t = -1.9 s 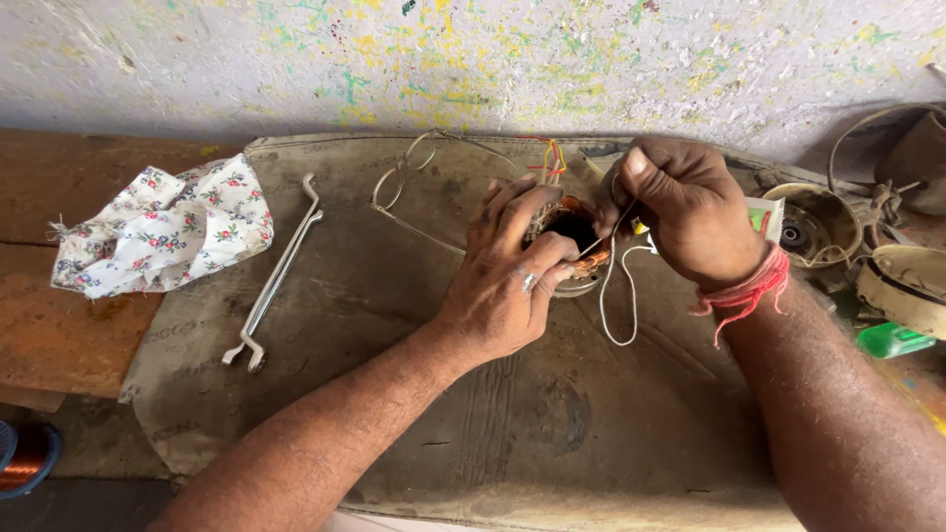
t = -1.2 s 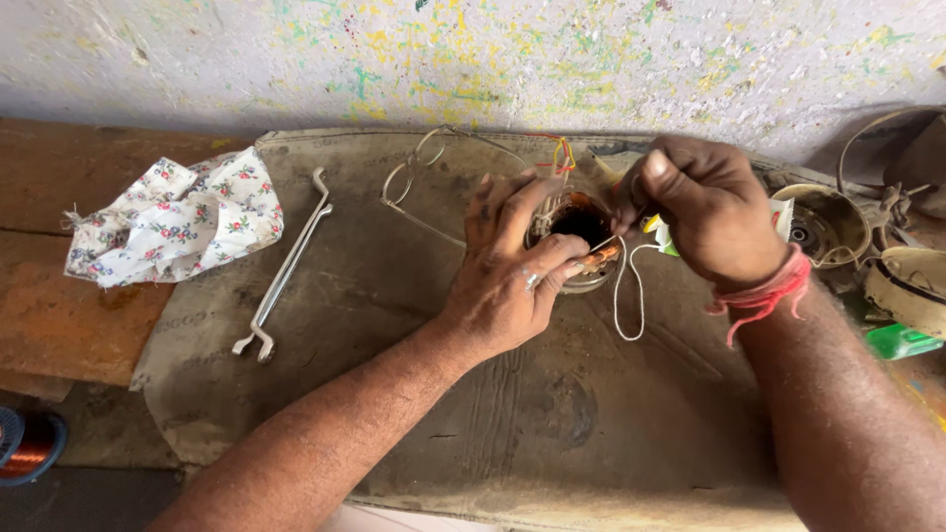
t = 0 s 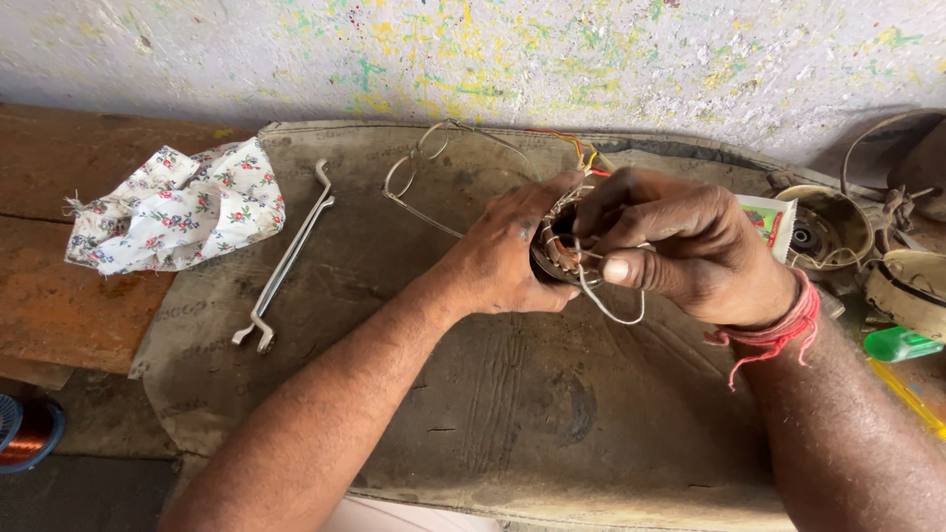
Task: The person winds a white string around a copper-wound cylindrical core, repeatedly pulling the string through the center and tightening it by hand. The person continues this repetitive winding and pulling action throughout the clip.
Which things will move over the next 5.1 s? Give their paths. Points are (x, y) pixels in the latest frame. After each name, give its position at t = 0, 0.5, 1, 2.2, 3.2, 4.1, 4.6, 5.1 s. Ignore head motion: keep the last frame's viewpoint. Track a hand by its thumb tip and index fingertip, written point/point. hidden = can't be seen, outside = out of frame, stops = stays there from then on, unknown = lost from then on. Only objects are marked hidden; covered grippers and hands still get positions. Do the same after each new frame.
white string: (594, 299) (590, 296) (633, 263) (601, 315) (528, 338) stops
left hand: (570, 294)/(581, 176) (559, 273)/(571, 162) (526, 337)/(538, 322) (518, 323)/(515, 303) (516, 170)/(510, 182) (520, 182)/(515, 190) (523, 186)/(515, 198) (526, 189)/(516, 202)
right hand: (608, 277)/(605, 272) (600, 285)/(581, 288) (756, 121)/(757, 133) (694, 126)/(646, 149) (570, 247)/(593, 238) (604, 332)/(645, 331) (590, 320)/(620, 323) (587, 315)/(614, 319)

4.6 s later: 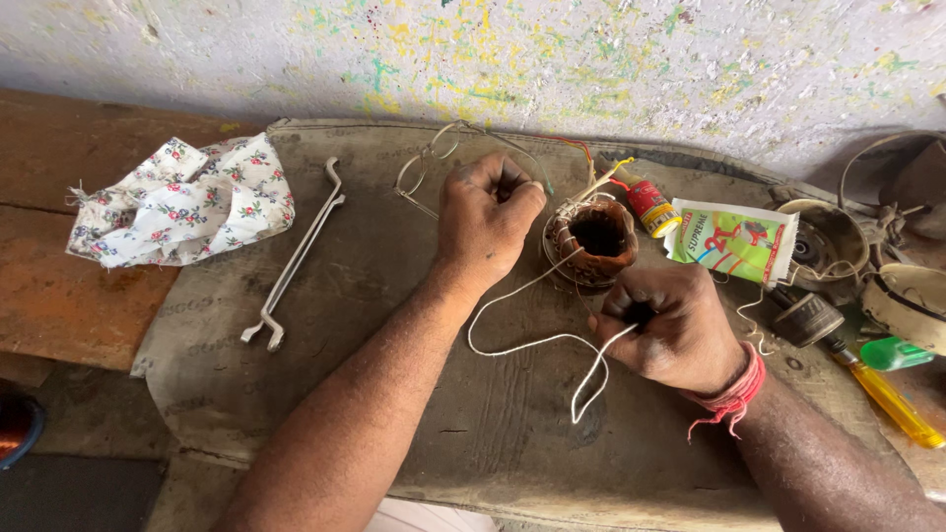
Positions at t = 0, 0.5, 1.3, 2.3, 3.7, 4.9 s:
white string: (532, 343) (531, 344) (557, 339) (523, 348) (652, 199) (616, 183)
left hand: (535, 188)/(527, 199) (538, 191)/(527, 204) (591, 223)/(580, 210) (597, 227)/(595, 216) (586, 246)/(587, 237) outside/(704, 27)
right hand: (599, 322)/(629, 325) (596, 317)/(623, 321) (571, 309)/(573, 278) (679, 193)/(667, 210) (757, 131)/(758, 123) (725, 143)/(772, 109)

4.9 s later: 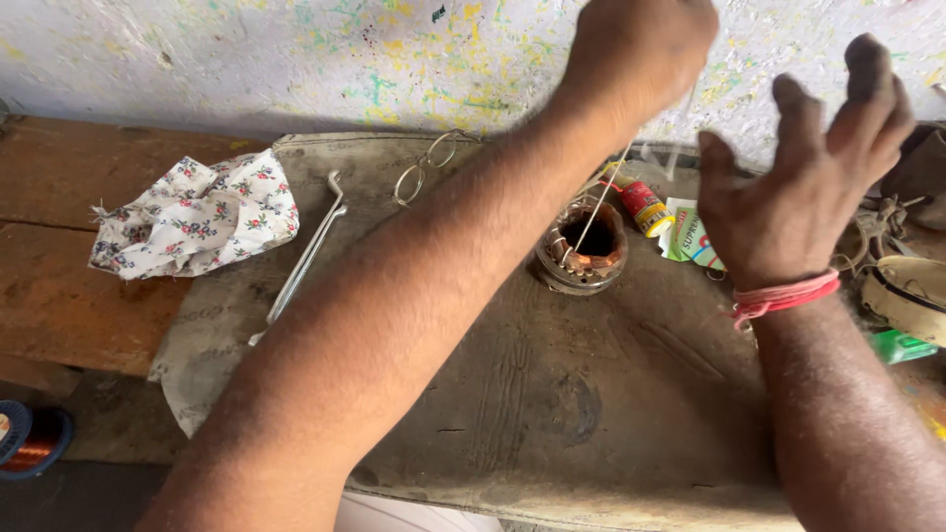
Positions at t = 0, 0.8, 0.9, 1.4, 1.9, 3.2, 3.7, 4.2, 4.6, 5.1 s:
white string: (609, 185) (627, 220) (622, 232) (625, 237) (621, 238) (616, 246) (623, 235) (597, 243) (627, 268) (719, 267)
left hand: (700, 0)/(689, 29) (555, 279)/(584, 244) (558, 287)/(583, 249) (574, 296)/(588, 248) (600, 309)/(584, 198) (558, 267)/(570, 245) (561, 262)/(566, 247) (564, 262)/(566, 244) (550, 282)/(585, 255) (551, 303)/(547, 295)
right hand: (711, 142)/(755, 107) (693, 144)/(655, 167) (691, 143)/(652, 170) (668, 151)/(643, 184) (672, 156)/(638, 185) (667, 172)/(633, 197) (682, 164)/(638, 185) (546, 309)/(535, 300) (598, 316)/(571, 309) unknown

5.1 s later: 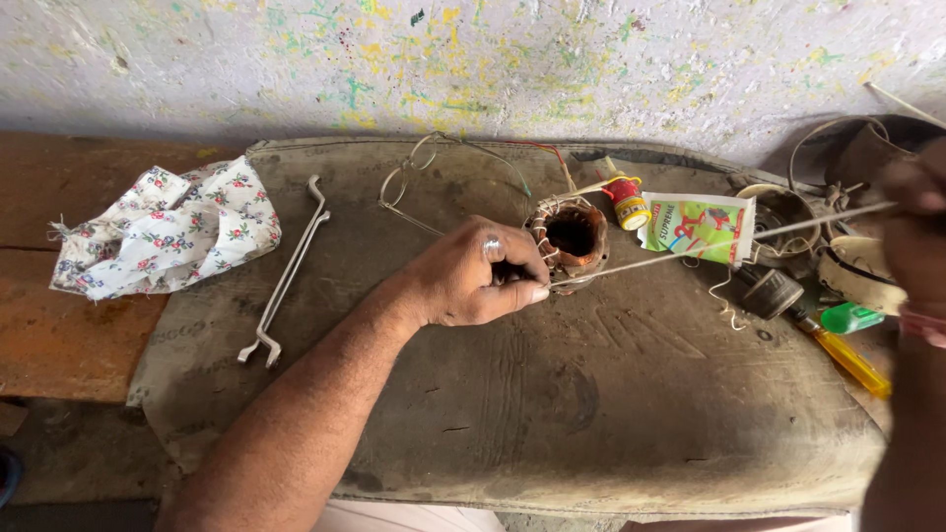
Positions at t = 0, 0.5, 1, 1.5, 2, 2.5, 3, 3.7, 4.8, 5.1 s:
white string: (695, 250) (672, 310) (687, 318) (570, 290) (575, 287) (562, 289) (556, 288) (547, 287) (602, 311) (604, 309)
left hand: (540, 295)/(535, 287) (542, 288)/(530, 282) (553, 270)/(558, 257) (550, 258)/(534, 261) (541, 254)/(523, 259) (530, 258)/(514, 257) (529, 258)/(514, 259) (533, 267)/(512, 267) (549, 274)/(527, 265) (545, 277)/(524, 275)

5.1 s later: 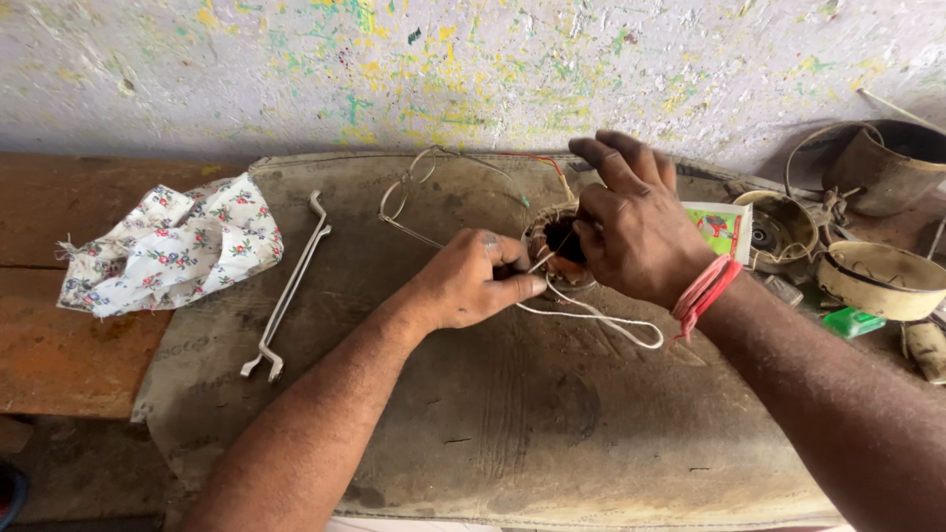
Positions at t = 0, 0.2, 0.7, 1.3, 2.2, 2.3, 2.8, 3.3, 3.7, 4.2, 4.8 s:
white string: (599, 316) (590, 317) (586, 313) (623, 254) (616, 245) (573, 248) (638, 194) (627, 228) (625, 238) (554, 323) (611, 371)
left hand: (540, 286)/(519, 284) (541, 294)/(519, 292) (545, 294)/(514, 293) (541, 287)/(519, 278) (543, 262)/(550, 244) (542, 263)/(548, 244) (543, 263)/(547, 247) (547, 266)/(547, 251) (546, 267)/(546, 251) (547, 265)/(547, 252) (561, 338)/(569, 330)
right hand: (583, 229)/(588, 214) (580, 230)/(588, 216) (584, 227)/(589, 214) (720, 196)/(740, 161) (557, 321)/(543, 283) (590, 275)/(576, 240) (712, 146)/(699, 148) (742, 131)/(720, 147) (708, 135)/(697, 162) (589, 340)/(576, 350) (638, 356)/(630, 356)

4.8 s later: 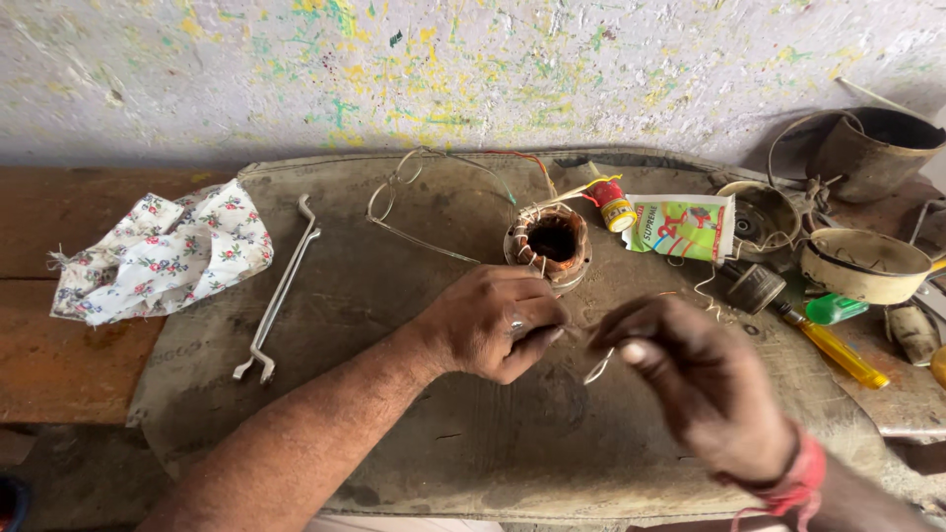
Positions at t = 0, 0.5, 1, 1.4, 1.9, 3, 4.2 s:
white string: (599, 365) (690, 265) (656, 284) (555, 304) (590, 320) (564, 337) (596, 345)
left hand: (550, 335)/(557, 326) (538, 327)/(535, 324) (534, 320)/(540, 314) (554, 296)/(561, 292) (547, 298)/(535, 301) (536, 305)/(525, 308) (537, 319)/(527, 309)
right hand: (623, 350)/(615, 350) (815, 210)/(818, 190) (787, 196)/(804, 169) (561, 339)/(554, 318) (552, 379)/(564, 373) (572, 315)/(577, 300) (548, 236)/(556, 229)

